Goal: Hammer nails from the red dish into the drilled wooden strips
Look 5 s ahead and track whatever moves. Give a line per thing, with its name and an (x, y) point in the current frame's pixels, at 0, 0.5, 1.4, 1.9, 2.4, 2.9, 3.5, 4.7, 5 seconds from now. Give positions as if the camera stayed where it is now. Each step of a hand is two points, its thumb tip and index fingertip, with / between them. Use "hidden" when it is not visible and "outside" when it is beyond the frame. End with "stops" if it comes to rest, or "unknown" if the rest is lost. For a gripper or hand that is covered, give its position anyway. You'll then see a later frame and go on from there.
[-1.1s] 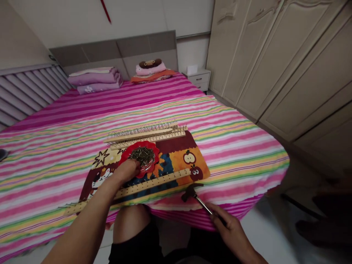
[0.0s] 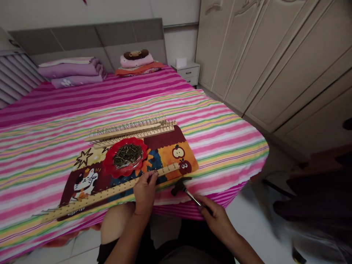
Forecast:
claw hammer: (194, 199) (193, 188) (191, 194) (191, 201) (191, 201) (192, 202) (192, 202) (168, 181) (171, 181)
small metal nail: hidden hidden hidden hidden (124, 164) (149, 174) (151, 174) (152, 176) (153, 175)
left hand: (156, 173)/(155, 173) (157, 174)/(158, 174) (150, 179)/(152, 178) (120, 168)/(122, 168) (123, 165)/(123, 168) (150, 174)/(149, 175) (150, 175)/(149, 175) (151, 179)/(153, 177) (151, 178)/(153, 177)
right hand: (200, 206)/(192, 196) (199, 198)/(192, 186) (198, 203)/(191, 192) (197, 207)/(189, 198) (197, 207)/(189, 198) (198, 207)/(188, 198) (198, 207)/(188, 198) (180, 191)/(170, 179) (185, 194)/(174, 181)

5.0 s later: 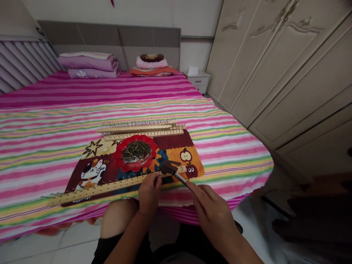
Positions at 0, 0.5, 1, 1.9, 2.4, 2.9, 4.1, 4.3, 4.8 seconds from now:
claw hammer: (183, 181) (182, 182) (178, 181) (193, 210) stops
small metal nail: hidden hidden hidden hidden hidden hidden (145, 163) (148, 171) (151, 175)
left hand: (159, 176)/(161, 176) (158, 176)/(160, 176) (158, 177)/(160, 177) (127, 164)/(132, 163) (126, 162)/(130, 162) (129, 166)/(130, 167) (141, 169)/(142, 165) (147, 172)/(147, 170) (151, 175)/(149, 175)
right hand: (197, 196)/(187, 181) (194, 196)/(184, 182) (189, 191)/(179, 180) (200, 217)/(192, 208) (200, 218)/(191, 208) stops

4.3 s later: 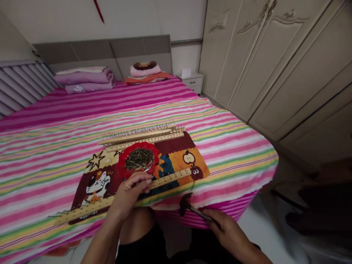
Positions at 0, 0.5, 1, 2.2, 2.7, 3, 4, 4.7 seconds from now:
claw hammer: (200, 214) (200, 215) (200, 215) (178, 185) (196, 203) (200, 215) (198, 215) (197, 215)
small metal nail: (152, 178) (156, 182) (157, 181) (162, 182) (158, 185) hidden hidden hidden
left hand: (152, 180)/(151, 178) (156, 182)/(154, 182) (157, 181)/(155, 181) (159, 184)/(161, 183) (155, 189)/(157, 187) (137, 171)/(139, 171) (138, 170)/(138, 170) (130, 174)/(132, 171)
right hand: (210, 221)/(198, 212) (210, 223)/(198, 214) (211, 223)/(198, 215) (191, 198)/(178, 185) (207, 214)/(198, 203) (208, 223)/(199, 213) stops

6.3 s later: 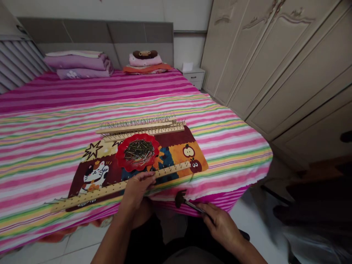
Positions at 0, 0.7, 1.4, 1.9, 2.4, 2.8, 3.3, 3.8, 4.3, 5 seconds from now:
claw hammer: (195, 208) (179, 183) (181, 187) (195, 206) (194, 206) (193, 206) (193, 206) (193, 206) (179, 189) (181, 189)
small metal nail: hidden hidden hidden hidden hidden (141, 151) (144, 177) (145, 176) stops
left hand: (157, 177)/(155, 174) (153, 176)/(156, 175) (153, 178)/(155, 176) (138, 159)/(140, 158) (143, 154)/(145, 156) (139, 153)/(140, 156) (142, 178)/(141, 178) (145, 178)/(145, 177) (146, 181)/(148, 179) (147, 185)/(150, 180)
right hand: (205, 214)/(194, 205) (189, 192)/(179, 180) (192, 198)/(181, 186) (202, 212)/(195, 204) (201, 212)/(193, 205) (201, 213)/(193, 205) (201, 212)/(192, 205) (202, 212)/(193, 205) (191, 200)/(179, 187) (192, 198)/(182, 187)

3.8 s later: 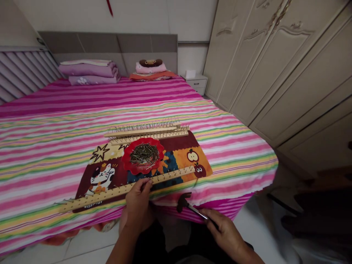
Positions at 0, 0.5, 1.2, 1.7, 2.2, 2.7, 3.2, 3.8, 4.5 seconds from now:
claw hammer: (197, 212) (185, 193) (187, 193) (199, 205) (198, 206) (199, 207) (199, 208) (198, 208) (178, 190)
small metal nail: hidden hidden hidden hidden hidden (143, 166) (140, 186) (146, 181) (148, 182)
left hand: (151, 181)/(150, 180) (151, 184)/(153, 182) (152, 188)/(156, 184) (145, 166)/(148, 167) (146, 166)/(147, 169) (140, 168)/(141, 165) (139, 188)/(137, 185) (144, 183)/(144, 181) (146, 184)/(150, 184)
right hand: (207, 219)/(197, 211) (197, 205)/(185, 191) (197, 203)/(187, 191) (207, 213)/(198, 205) (207, 213)/(198, 204) (206, 213)/(198, 205) (207, 214)/(198, 205) (207, 214)/(198, 206) (188, 199)/(177, 187)

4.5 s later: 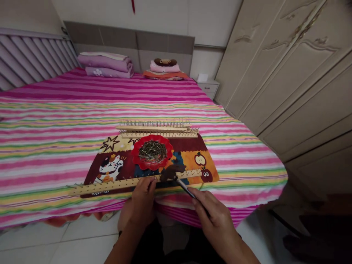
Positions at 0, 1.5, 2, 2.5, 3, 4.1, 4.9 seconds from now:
claw hammer: (188, 191) (201, 211) (201, 213) (201, 213) (196, 205) (193, 205) (199, 212)
small metal nail: hidden hidden (141, 168) (147, 178) (149, 179) (148, 180) hidden
left hand: (154, 180)/(156, 181) (148, 161)/(150, 164) (146, 171)/(141, 170) (147, 178)/(144, 178) (148, 181)/(148, 180) (146, 184)/(148, 182) (150, 158)/(151, 160)
right hand: (197, 201)/(187, 187) (208, 218)/(201, 210) (208, 219)/(201, 210) (209, 220)/(200, 211) (205, 215)/(197, 204) (202, 215)/(193, 203) (207, 221)/(199, 212)

